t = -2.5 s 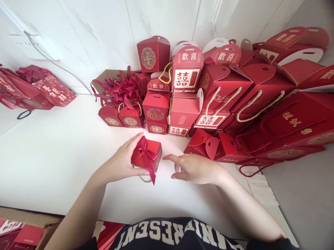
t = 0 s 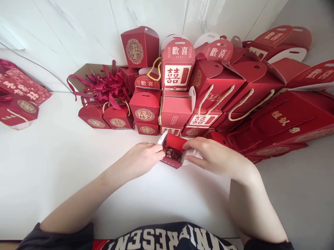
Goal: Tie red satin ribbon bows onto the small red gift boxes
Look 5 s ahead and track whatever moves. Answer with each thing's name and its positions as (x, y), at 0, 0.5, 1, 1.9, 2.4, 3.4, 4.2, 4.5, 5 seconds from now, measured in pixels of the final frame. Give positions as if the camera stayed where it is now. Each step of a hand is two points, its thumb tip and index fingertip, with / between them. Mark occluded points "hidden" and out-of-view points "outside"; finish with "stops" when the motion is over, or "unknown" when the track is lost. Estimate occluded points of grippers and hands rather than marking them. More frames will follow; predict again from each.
small red gift box with petal flaps: (174, 151) (158, 146) (151, 147) (151, 147) (151, 147) (153, 147) (152, 148) (152, 149) (147, 148)
red satin ribbon: hidden hidden (109, 100) (156, 152) (177, 177) (198, 186) (194, 188) stops
left hand: (154, 154)/(156, 162) (150, 153)/(151, 146) (116, 108)/(116, 104) (167, 161)/(165, 146) (167, 189)/(172, 195) (150, 141)/(152, 142) (152, 148)/(156, 142) (154, 142)/(157, 142) (144, 135)/(146, 137)
right hand: (188, 156)/(183, 153) (172, 156)/(163, 148) (173, 154)/(168, 153) (176, 154)/(163, 154) (219, 118)/(207, 125) (179, 134)/(170, 136) (167, 140)/(168, 139) (168, 141)/(167, 141) (163, 143)/(163, 143)

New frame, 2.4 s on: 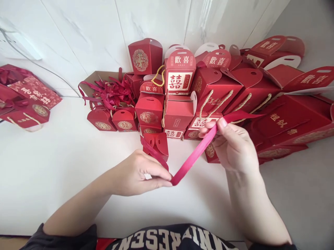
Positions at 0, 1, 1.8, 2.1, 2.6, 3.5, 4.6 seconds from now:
small red gift box with petal flaps: (156, 147) (157, 148) (156, 149) (156, 149) (152, 148) (165, 161) (163, 159)
red satin ribbon: (180, 174) (200, 184) (197, 187) (197, 187) (197, 187) (191, 179) (190, 178)
left hand: (171, 186)/(176, 192) (154, 142)/(156, 143) (156, 149)/(160, 143) (158, 143)/(161, 143) (148, 136)/(150, 138) (155, 145)/(164, 147) (154, 153)/(152, 147)
right hand: (219, 120)/(208, 126) (181, 135)/(173, 137) (171, 141)/(171, 140) (171, 142)/(170, 142) (167, 144)/(167, 144) (170, 163)/(164, 168) (163, 146)/(164, 154)

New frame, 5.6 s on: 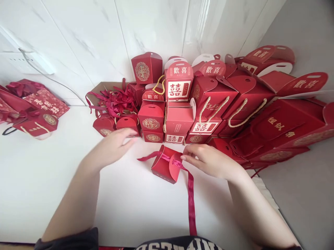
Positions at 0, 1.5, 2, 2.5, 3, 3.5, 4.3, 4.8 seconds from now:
small red gift box with petal flaps: (168, 164) (173, 165) (168, 162) (169, 161) (169, 161) (167, 161) (154, 159) (154, 159)
red satin ribbon: (187, 172) (174, 158) (171, 157) (171, 157) (170, 159) (169, 156) (168, 130) (166, 129)
right hand: (183, 156)/(187, 161) (201, 151)/(193, 151) (206, 150)/(200, 149) (191, 158)/(189, 159) (187, 155)/(185, 150) (194, 145)/(193, 142) (187, 119)/(197, 99) (172, 126)/(179, 112)

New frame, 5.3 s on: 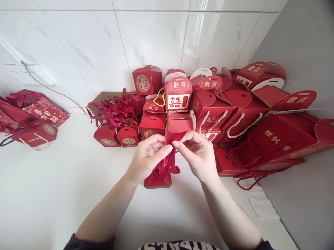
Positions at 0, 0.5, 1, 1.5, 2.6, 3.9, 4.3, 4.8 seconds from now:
small red gift box with petal flaps: (158, 174) (158, 174) (158, 174) (164, 175) (171, 174) (172, 175) stops
red satin ribbon: (169, 151) (166, 157) (166, 157) (182, 148) (184, 151) (187, 150) (162, 153) (167, 163)
left hand: (172, 147)/(171, 149) (165, 141)/(167, 153) (165, 143)/(165, 152) (160, 179)/(171, 162) (172, 178)/(175, 173) (175, 178)/(177, 176) (174, 178)/(176, 174) (175, 177)/(175, 169)
right hand: (174, 144)/(179, 146) (166, 150)/(173, 153) (166, 151)/(166, 153) (193, 135)/(193, 141) (186, 141)/(188, 146) (192, 141)/(193, 145) (166, 141)/(160, 132) (175, 172)/(170, 171)

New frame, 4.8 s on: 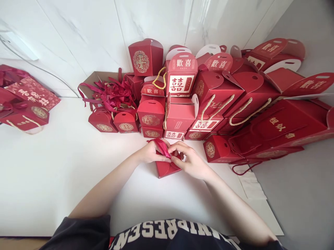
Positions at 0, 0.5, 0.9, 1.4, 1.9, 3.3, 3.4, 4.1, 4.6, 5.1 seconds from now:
red satin ribbon: (164, 149) (170, 149) (173, 147) (186, 149) (163, 168) (166, 162) (166, 162) (160, 164) (171, 166) (171, 168)
left hand: (172, 162)/(172, 155) (172, 163)/(174, 161) (173, 163)/(174, 162) (173, 163)/(171, 163) (173, 155)/(176, 161) (174, 165)/(167, 167) (172, 164)/(170, 165) (172, 166)/(173, 166) (165, 156)/(167, 158) (165, 159)/(170, 159)
right hand: (172, 158)/(167, 156) (175, 149)/(176, 146) (177, 145)/(179, 143) (212, 140)/(216, 138) (146, 205)/(140, 204) (177, 157)/(184, 157) (179, 161)/(185, 162) (176, 175)/(175, 177) (174, 155)/(167, 154) (177, 155)/(174, 155)

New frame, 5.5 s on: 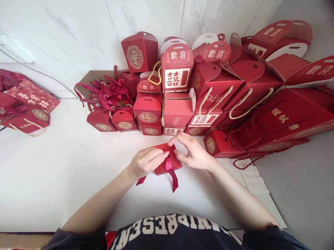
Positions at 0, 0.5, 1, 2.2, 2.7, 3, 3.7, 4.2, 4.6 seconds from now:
red satin ribbon: (169, 165) (168, 165) (169, 166) (168, 155) (165, 159) (163, 160) (163, 158) (163, 157) (161, 159)
left hand: (164, 156)/(169, 156) (163, 157)/(167, 157) (165, 158)/(168, 158) (165, 158)/(167, 154) (160, 163)/(153, 167) (156, 163)/(146, 166) (153, 155)/(145, 161) (151, 160)/(145, 165) (147, 168)/(142, 169)
right hand: (176, 151)/(169, 148) (173, 153)/(167, 150) (174, 150)/(170, 149) (174, 147)/(171, 142) (179, 150)/(175, 144) (181, 153)/(179, 150) (178, 163)/(187, 168) (179, 154)/(185, 160) (179, 155)/(185, 159)

